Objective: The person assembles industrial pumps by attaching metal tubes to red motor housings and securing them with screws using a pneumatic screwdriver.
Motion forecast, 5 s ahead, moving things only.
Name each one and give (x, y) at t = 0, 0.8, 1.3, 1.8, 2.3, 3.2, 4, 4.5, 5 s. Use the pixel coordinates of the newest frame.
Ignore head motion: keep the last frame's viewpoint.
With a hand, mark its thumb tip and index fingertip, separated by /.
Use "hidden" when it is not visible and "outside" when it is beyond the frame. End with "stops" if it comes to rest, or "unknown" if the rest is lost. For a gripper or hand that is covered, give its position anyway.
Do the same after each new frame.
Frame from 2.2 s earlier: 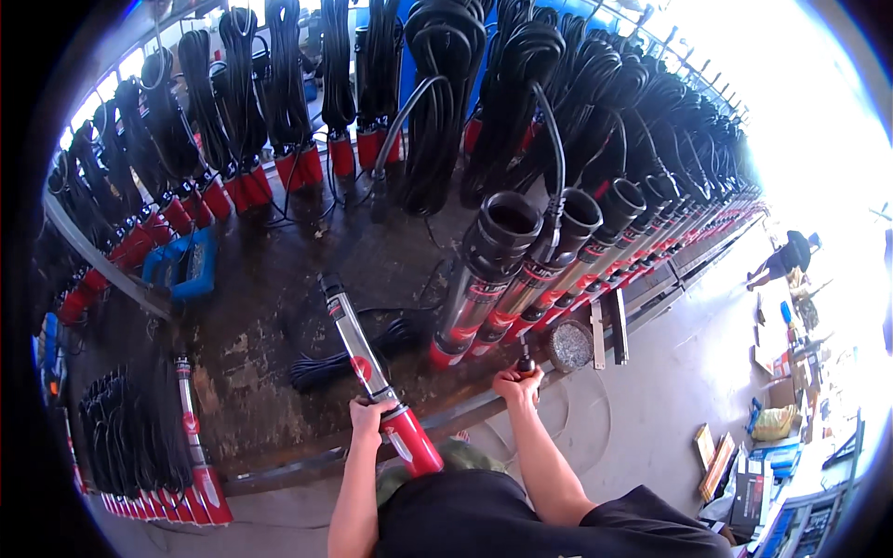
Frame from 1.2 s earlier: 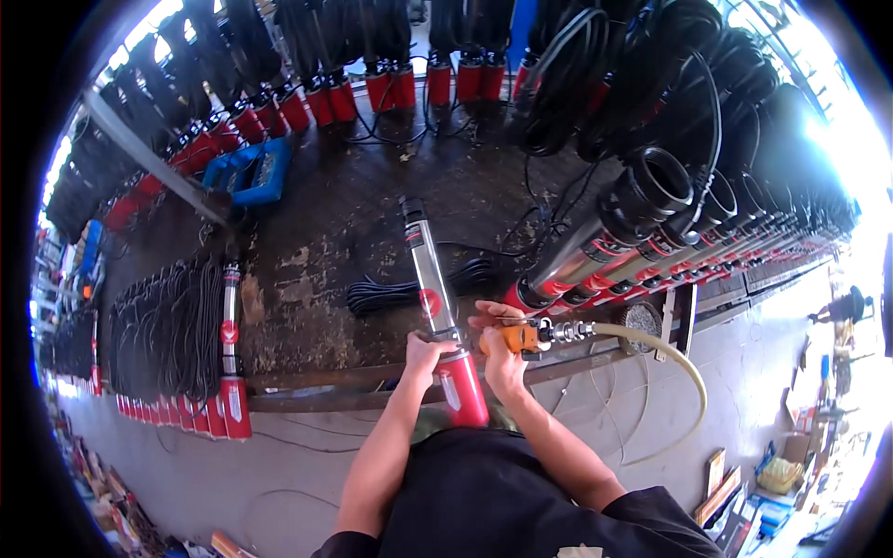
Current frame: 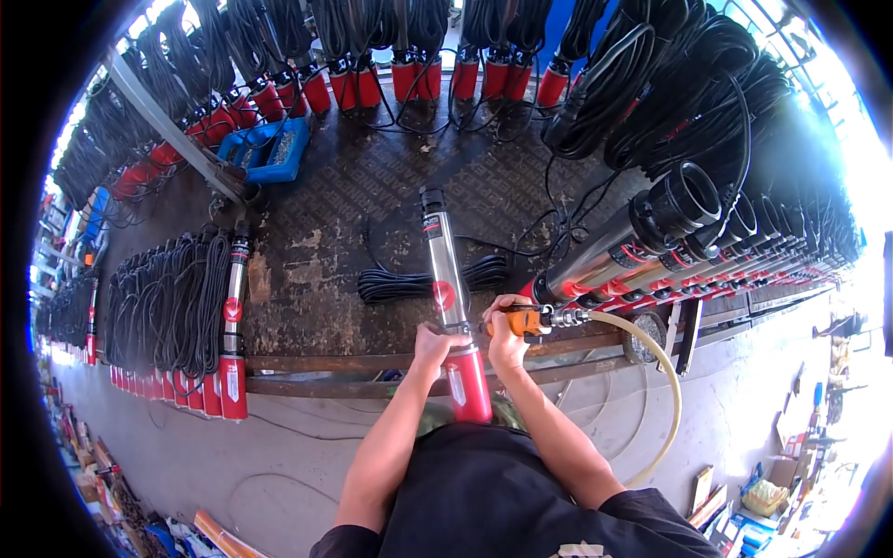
steel tube pump with red motor housing: (452, 314) (453, 315) (442, 314) (434, 320) (437, 320) (438, 323) (430, 320) (432, 321) (439, 321)
orange pneumatic screwdriver with air hose: (522, 322) (518, 325) (577, 377) (602, 404) (606, 416) (572, 531) (643, 504) (657, 506) (658, 466)
left hand: (467, 339)/(442, 328) (467, 338)/(443, 328) (469, 334)/(429, 324) (458, 334)/(424, 323) (460, 336)/(426, 326) (469, 335)/(430, 325) (454, 326)/(421, 317) (455, 327)/(418, 318) (461, 332)/(426, 325)
right hand: (494, 313)/(505, 304) (485, 318)/(492, 308) (554, 364)/(560, 356) (585, 391)/(591, 386) (591, 407)/(597, 400) (572, 505)/(582, 507) (640, 485)/(649, 482) (648, 491)/(657, 485) (644, 453)/(651, 446)

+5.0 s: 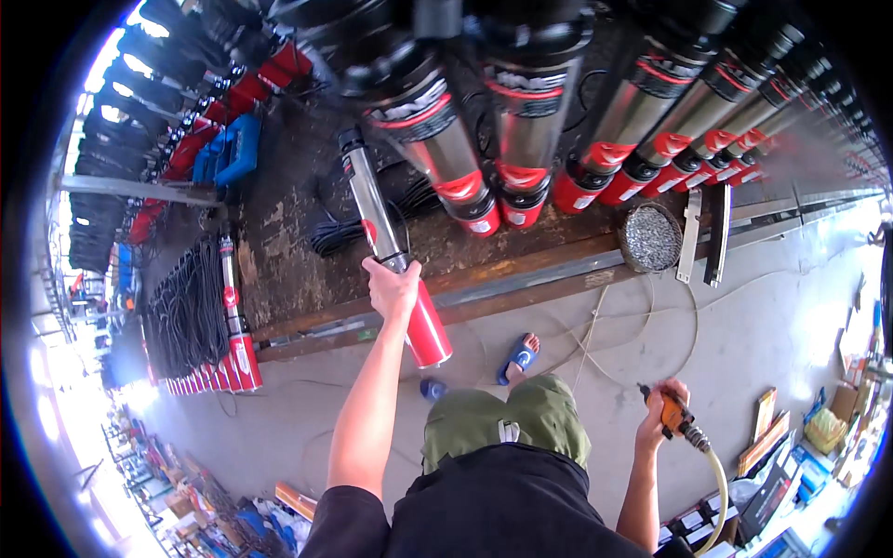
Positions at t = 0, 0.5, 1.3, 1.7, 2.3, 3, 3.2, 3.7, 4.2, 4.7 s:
orange pneumatic screwdriver with air hose: (674, 414) (622, 371) (562, 407) (610, 374) (605, 404) (584, 397) (512, 363) (437, 319) (445, 262) (440, 255)
left hand: (415, 263)/(379, 263) (419, 263)/(383, 262) (430, 263)/(392, 258) (597, 269)/(601, 255) (636, 227)/(635, 225) (473, 269)/(486, 279) (421, 284)/(439, 282) (412, 287)/(422, 289) (418, 282)/(422, 277) (386, 267)/(394, 264)
right hand: (656, 394)/(665, 385) (599, 347)/(607, 337) (545, 375)/(556, 365) (596, 347)/(605, 339) (606, 376)/(619, 371) (542, 360)/(569, 350) (467, 341)/(489, 318) (411, 308)/(415, 290) (424, 255)/(422, 240) (416, 255)/(415, 241)

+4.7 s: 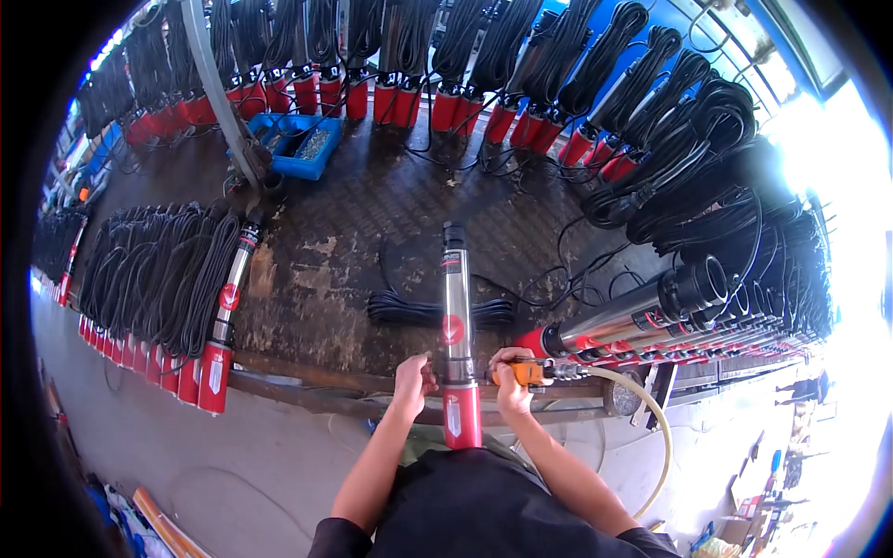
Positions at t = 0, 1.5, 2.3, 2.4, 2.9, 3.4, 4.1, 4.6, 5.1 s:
orange pneumatic screwdriver with air hose: (522, 372) (565, 500) (615, 456) (618, 444) (572, 401) (498, 264) (506, 233) (498, 242) (488, 236)
left hand: (425, 356)/(432, 356) (601, 388)/(598, 384) (545, 388)/(547, 396) (538, 370)/(541, 381) (476, 350)/(482, 356) (455, 278)/(459, 276) (452, 273)/(463, 268) (424, 308)/(428, 301) (411, 313)/(414, 302)
right hand: (498, 366)/(504, 355) (562, 481)/(570, 479) (609, 430)/(617, 426) (606, 416)/(614, 411) (524, 382)/(542, 369) (473, 259)/(476, 247) (483, 230)/(486, 222) (474, 240)/(478, 232) (464, 237)/(469, 228)

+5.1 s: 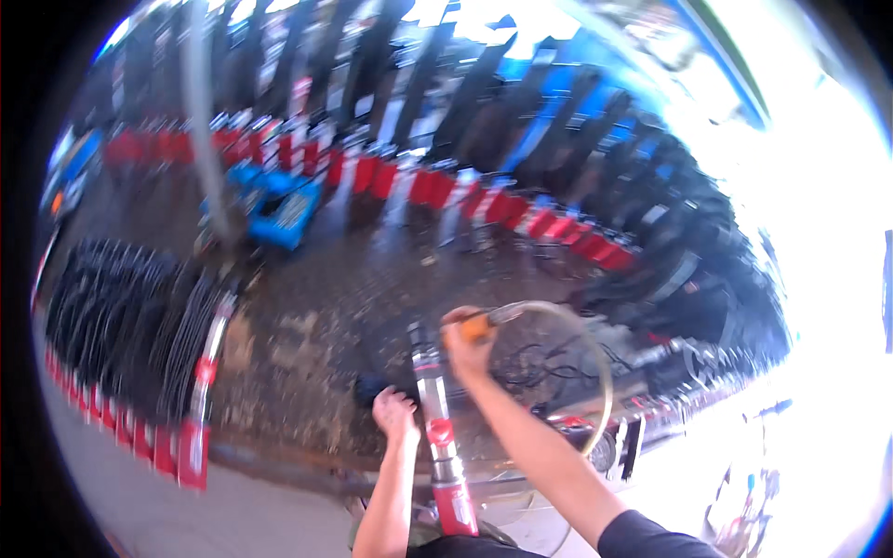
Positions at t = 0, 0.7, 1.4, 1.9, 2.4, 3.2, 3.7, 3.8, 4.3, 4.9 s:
orange pneumatic screwdriver with air hose: (476, 326) (528, 508) (592, 508) (583, 519) outside outside outside outside outside outside
left hand: (393, 396)/(395, 384) (434, 447)/(424, 445) (453, 456)/(449, 456) (453, 456)/(446, 457) (478, 460)/(470, 459) (471, 442)/(456, 440) (470, 431)/(454, 428) (469, 430)/(451, 427) (469, 430)/(449, 432) (472, 436)/(453, 438)
right hand: (451, 327)/(457, 319) (510, 501)/(509, 488) (574, 504)/(576, 498) (567, 513)/(572, 506) outside/(554, 557) outside outside outside outside outside/(381, 557)

